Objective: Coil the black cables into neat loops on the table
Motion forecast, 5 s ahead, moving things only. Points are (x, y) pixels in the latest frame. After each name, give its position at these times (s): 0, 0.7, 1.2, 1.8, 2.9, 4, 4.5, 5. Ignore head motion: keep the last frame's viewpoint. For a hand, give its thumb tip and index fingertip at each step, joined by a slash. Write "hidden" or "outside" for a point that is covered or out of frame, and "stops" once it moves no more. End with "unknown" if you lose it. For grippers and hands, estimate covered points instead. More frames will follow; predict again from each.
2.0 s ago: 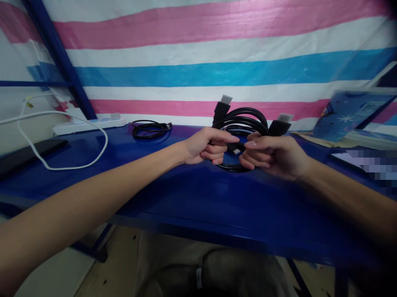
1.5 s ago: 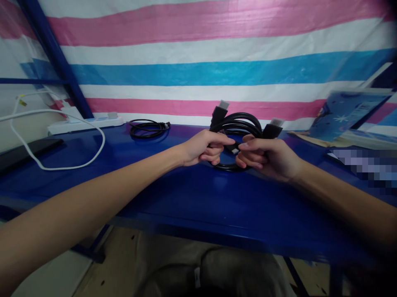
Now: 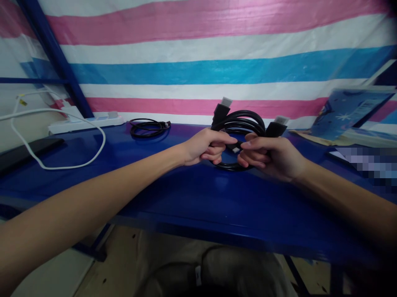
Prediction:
black HDMI cable: (240, 132) (240, 132) (240, 132) (240, 132) (239, 132) (143, 109) hidden hidden
black HDMI cable: hidden hidden hidden hidden hidden (247, 134) (247, 134) (236, 136)
left hand: (238, 141)/(213, 144) (236, 142)/(213, 144) (238, 141)/(212, 143) (238, 141)/(211, 142) (238, 141)/(214, 143) (140, 91)/(142, 97) unknown
right hand: (239, 147)/(269, 152) (239, 147)/(269, 152) (240, 147)/(271, 153) (239, 146)/(271, 152) (240, 146)/(271, 153) (214, 156)/(211, 137) (217, 156)/(212, 139) (239, 136)/(234, 134)

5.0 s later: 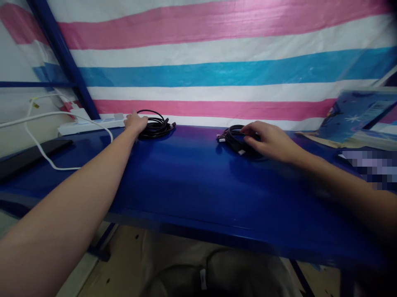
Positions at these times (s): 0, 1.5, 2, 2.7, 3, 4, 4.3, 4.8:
black HDMI cable: (242, 139) (247, 119) (247, 134) (243, 124) (267, 115) (241, 132) (244, 132) (228, 126)
right hand: (244, 139)/(239, 136) (262, 115)/(258, 108) (237, 136)/(234, 138) (265, 110)/(263, 114) (312, 85)/(309, 83) (265, 106)/(256, 112) (267, 105)/(259, 111) (231, 161)/(210, 135)

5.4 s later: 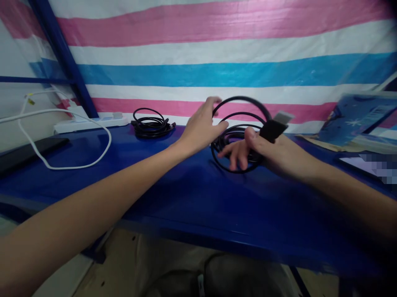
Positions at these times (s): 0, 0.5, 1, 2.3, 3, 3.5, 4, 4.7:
black HDMI cable: (242, 134) (242, 154) (235, 147) (228, 143) (229, 143) (224, 143) (236, 140) (246, 127)
left hand: (227, 123)/(227, 106) (255, 134)/(266, 128) (233, 126)/(242, 120) (234, 130)/(243, 117) (231, 131)/(250, 116) (229, 121)/(236, 108) (221, 117)/(231, 116) (253, 130)/(240, 135)
right hand: (241, 131)/(241, 168) (226, 152)/(249, 168) (224, 176)/(223, 176) (223, 168)/(209, 164) (224, 168)/(212, 165) (220, 175)/(211, 167) (224, 175)/(217, 174) (256, 132)/(258, 142)

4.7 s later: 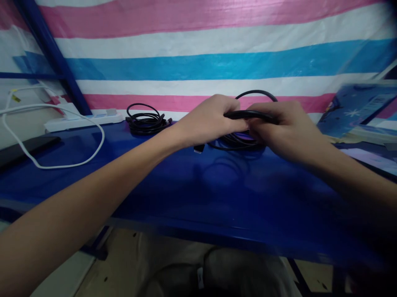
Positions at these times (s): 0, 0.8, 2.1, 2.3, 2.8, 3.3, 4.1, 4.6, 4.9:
black HDMI cable: (243, 118) (255, 90) (244, 135) (251, 99) (257, 138) (264, 123) (266, 89) (279, 85) (277, 84)
left hand: (250, 121)/(237, 127) (211, 71)/(200, 103) (267, 117)/(271, 122) (240, 72)/(246, 72) (300, 149)/(250, 148) (284, 138)/(249, 146) (188, 7)/(178, 69) (249, 78)/(252, 107) (240, 81)/(240, 94)
right hand: (253, 124)/(255, 133) (216, 166)/(203, 121) (245, 129)/(244, 117) (253, 105)/(253, 99) (256, 113)/(252, 84) (263, 114)/(262, 122) (231, 166)/(212, 111) (285, 72)/(256, 80) (277, 76)/(279, 131)

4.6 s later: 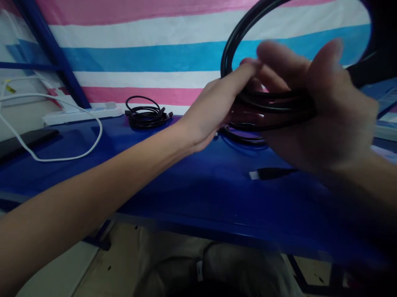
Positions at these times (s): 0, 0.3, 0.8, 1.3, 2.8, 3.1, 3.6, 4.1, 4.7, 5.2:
black HDMI cable: hidden hidden hidden (261, 133) hidden hidden hidden hidden hidden (262, 120)
left hand: (257, 60)/(259, 93) (246, 64)/(246, 78) (293, 112)/(273, 125) (283, 163)/(264, 169) (301, 113)/(258, 132) (311, 118)/(261, 134) (254, 62)/(214, 87) (236, 48)/(205, 74) (269, 22)/(288, 72) (255, 100)/(279, 74)
right hand: (299, 51)/(266, 57) (289, 57)/(289, 120) (266, 103)/(282, 112) (254, 125)/(256, 121) (265, 93)/(279, 109) (284, 82)/(295, 108) (330, 38)/(333, 81) (341, 25)/(294, 44) (286, 92)/(283, 97) (248, 107)/(255, 114)

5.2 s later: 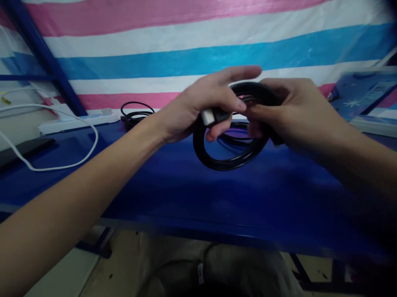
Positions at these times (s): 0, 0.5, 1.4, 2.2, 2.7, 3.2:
black HDMI cable: (237, 125) (232, 118) (143, 117) (138, 116) stops
black HDMI cable: (236, 136) (236, 136) (236, 136) (236, 136) (243, 129) (243, 131)
left hand: (240, 103)/(262, 78) (226, 106)/(229, 99) (153, 117)/(149, 112) (152, 116)/(152, 113) (189, 113)/(190, 110) (213, 151)/(215, 144)
right hand: (236, 110)/(243, 116) (233, 118)/(234, 119) (232, 123)/(221, 120) (241, 122)/(238, 125) (231, 150)/(231, 153) (252, 125)/(255, 115)

